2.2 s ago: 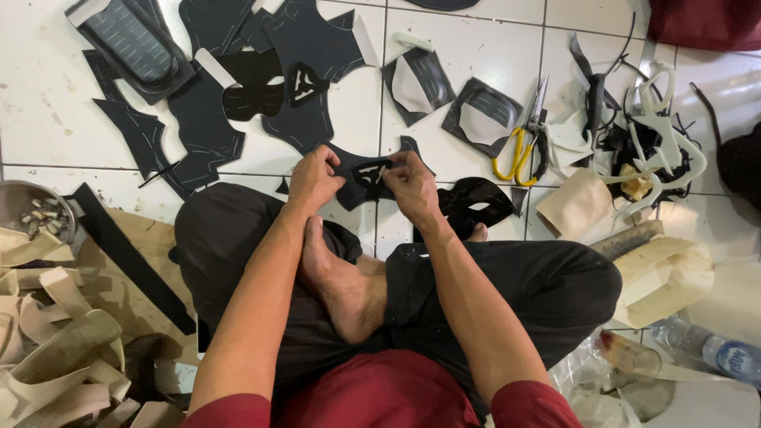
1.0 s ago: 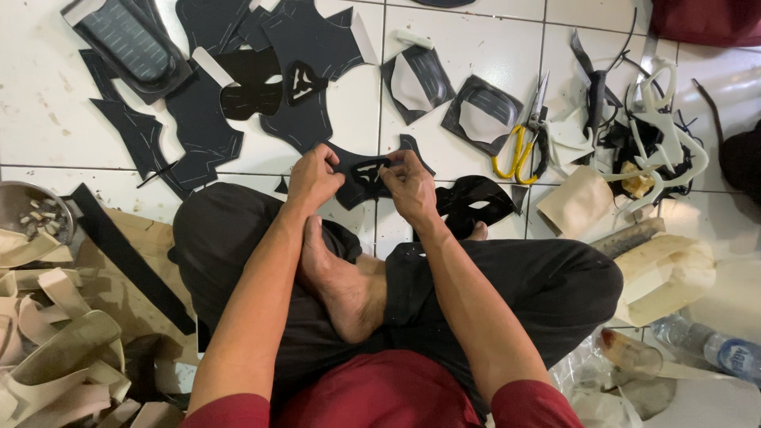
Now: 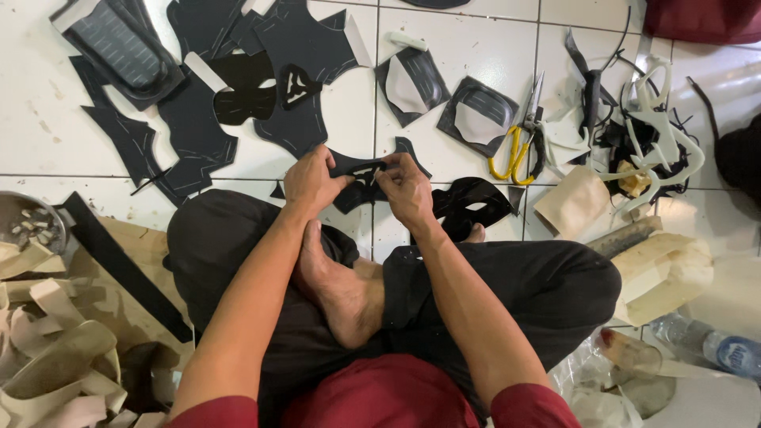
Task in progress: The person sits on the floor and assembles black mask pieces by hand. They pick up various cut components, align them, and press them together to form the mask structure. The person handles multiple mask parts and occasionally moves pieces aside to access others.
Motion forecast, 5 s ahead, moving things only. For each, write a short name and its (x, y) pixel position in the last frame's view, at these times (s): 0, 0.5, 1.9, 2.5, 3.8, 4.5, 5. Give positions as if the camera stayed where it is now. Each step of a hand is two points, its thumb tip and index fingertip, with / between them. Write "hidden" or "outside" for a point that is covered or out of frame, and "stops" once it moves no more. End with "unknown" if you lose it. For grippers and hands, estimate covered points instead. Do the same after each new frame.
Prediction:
small black triangular emblem: (366, 177) (366, 176) (383, 195) (368, 182) stops
right hand: (380, 176)/(383, 164) (381, 174)/(386, 171) (392, 189)/(394, 180) (381, 175)/(387, 173) stops

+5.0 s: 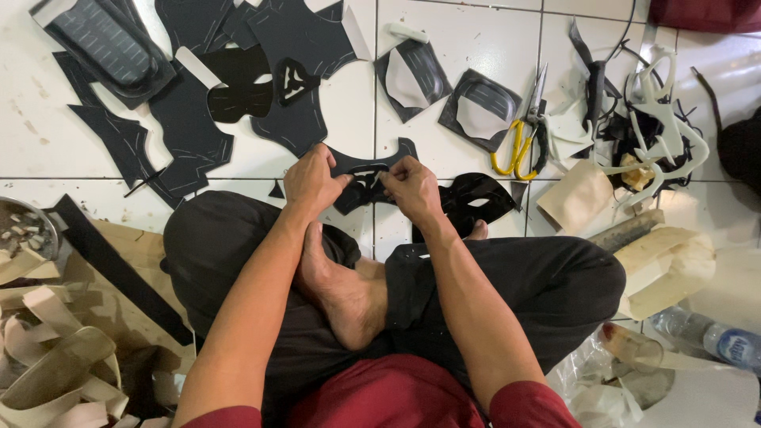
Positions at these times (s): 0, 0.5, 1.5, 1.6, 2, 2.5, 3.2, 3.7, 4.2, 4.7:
dark foam chest panel: (360, 178) (361, 178) (360, 178) (359, 177) (360, 177) (362, 178) (400, 183) (428, 250) (416, 273) (414, 276)
small black triangular emblem: (367, 180) (367, 179) (366, 179) (365, 178) (366, 177) (367, 177) (401, 180) (421, 258) (418, 274) (416, 279)
left hand: (349, 178)/(332, 166) (349, 179)/(332, 167) (349, 178)/(332, 166) (348, 178)/(332, 167) (349, 178)/(332, 166) (351, 175)/(347, 136) (389, 218)/(390, 173) (405, 265)/(404, 231) (417, 297)/(431, 265) (411, 290)/(429, 262)
right hand: (383, 176)/(389, 176) (380, 177)/(388, 176) (380, 176)/(391, 170) (378, 177)/(392, 170) (364, 188)/(392, 169) (373, 179)/(394, 165) (435, 214)/(416, 196) (441, 276)/(439, 267) (422, 283)/(436, 256) (424, 293)/(430, 285)

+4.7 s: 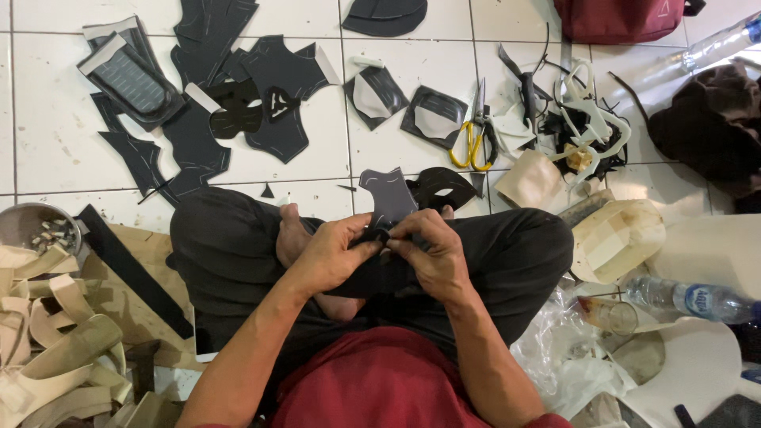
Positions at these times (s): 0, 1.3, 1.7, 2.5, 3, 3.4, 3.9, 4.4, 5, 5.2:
dark foam chest panel: (379, 233) (373, 225) (385, 214) (390, 240) (354, 232) (381, 229) (275, 97) (272, 106) stops
small black triangular emblem: (380, 235) (371, 236) (381, 223) (384, 251) (361, 229) (380, 235) (286, 106) (279, 109) stops
left hand: (379, 248)/(391, 223) (368, 204)/(356, 236) (387, 230)/(369, 246) (388, 267)/(366, 261) (365, 244)/(353, 239) (377, 252)/(368, 238) (286, 138)/(253, 118) (311, 193)/(313, 206) (307, 194)/(304, 218) (308, 194)/(300, 220)
right hand: (387, 244)/(391, 235) (418, 218)/(396, 240) (401, 233)/(401, 246) (386, 261)/(384, 249) (417, 230)/(393, 225) (409, 239)/(402, 229) (411, 228)/(393, 228) (398, 239)/(391, 233) (379, 270)/(373, 262) (373, 282)/(364, 273)

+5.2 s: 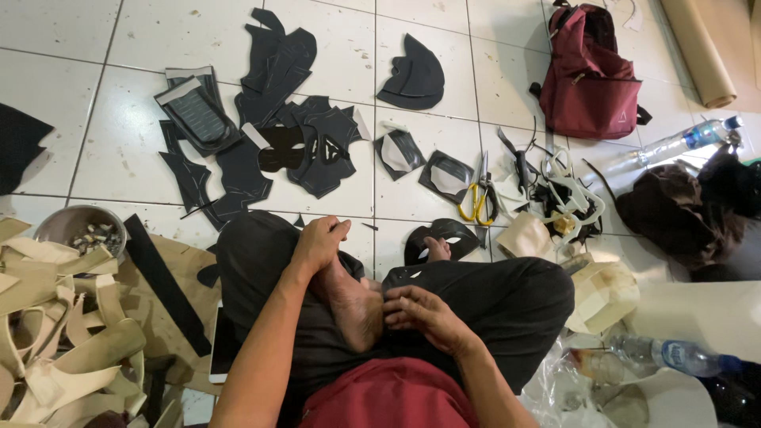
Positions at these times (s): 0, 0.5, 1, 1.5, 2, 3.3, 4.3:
dark foam chest panel: (328, 146) (328, 146) (332, 146) (335, 158) (363, 212) (342, 174) (345, 175)
small black triangular emblem: (332, 150) (332, 150) (334, 149) (338, 161) (362, 213) (343, 174) (346, 174)
dark foam chest panel with emblem: (312, 150) (312, 150) (314, 150) (317, 155) (352, 194) (320, 173) (322, 175)
left hand: (348, 221)/(338, 243) (348, 220)/(339, 239) (329, 165)/(299, 152) (333, 179)/(318, 171) (319, 177)/(315, 163) (329, 189)/(298, 161) (346, 239)/(339, 229)
right hand: (402, 302)/(390, 296) (388, 327)/(368, 328) (407, 294)/(382, 309) (413, 290)/(383, 306) (410, 294)/(382, 308) (410, 291)/(381, 303) (419, 287)/(398, 288)

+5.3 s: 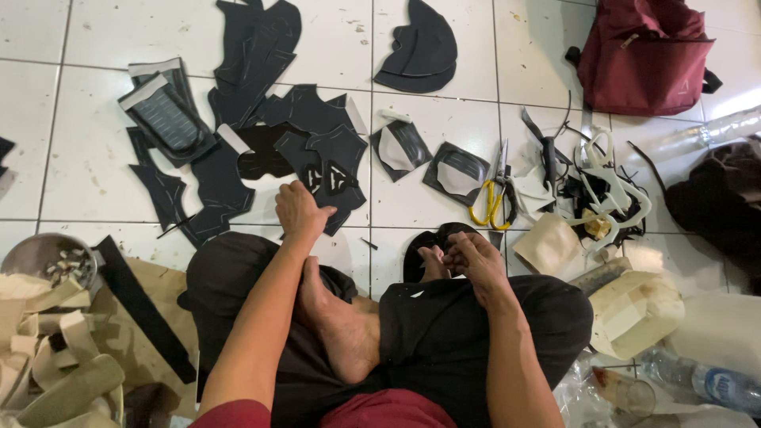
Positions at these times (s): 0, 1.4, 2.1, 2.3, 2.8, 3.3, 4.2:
dark foam chest panel: (337, 180) (339, 206) (439, 249) (424, 253) (421, 251) (401, 235) (74, 200)
small black triangular emblem: (337, 180) (343, 205) (442, 245) (425, 255) (423, 252) (407, 228) (76, 200)
dark foam chest panel with emblem: (313, 177) (299, 201) (406, 234) (408, 228) (404, 215) hidden hidden
left hand: (331, 208)/(299, 189) (315, 241)/(301, 197) (406, 239)/(413, 233) (409, 255)/(414, 252) (433, 270)/(429, 254) (409, 242)/(397, 233) (175, 208)/(149, 197)
right hand: (458, 233)/(450, 239) (461, 242)/(434, 242) (460, 247)/(454, 240) (442, 259)/(439, 250) (439, 258)/(447, 245) (459, 234)/(441, 241) (441, 244)/(434, 246)

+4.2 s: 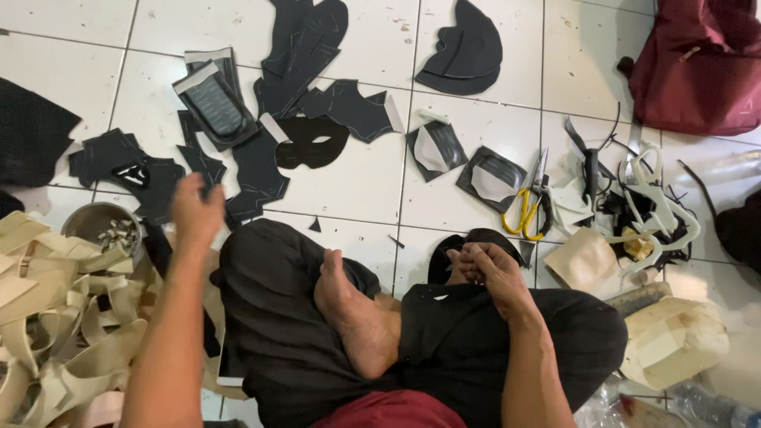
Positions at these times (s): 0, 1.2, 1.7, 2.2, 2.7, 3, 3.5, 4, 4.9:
black eye mask: (310, 140) (340, 167) stops
left hand: (222, 188)/(199, 176) (357, 199)/(353, 183) (356, 218)/(357, 217) (365, 224)/(364, 230) (371, 229)/(371, 234) (370, 227)/(371, 230) (372, 266)/(368, 252) (391, 301)/(389, 301) (398, 251)/(404, 238)
right hand: (474, 246)/(467, 247) (473, 241)/(465, 243) (475, 247)/(473, 242) (456, 259)/(462, 252) (390, 307)/(390, 292) (385, 299)/(391, 297) (388, 294)/(397, 299) (405, 295)/(403, 292) (426, 259)/(423, 261)

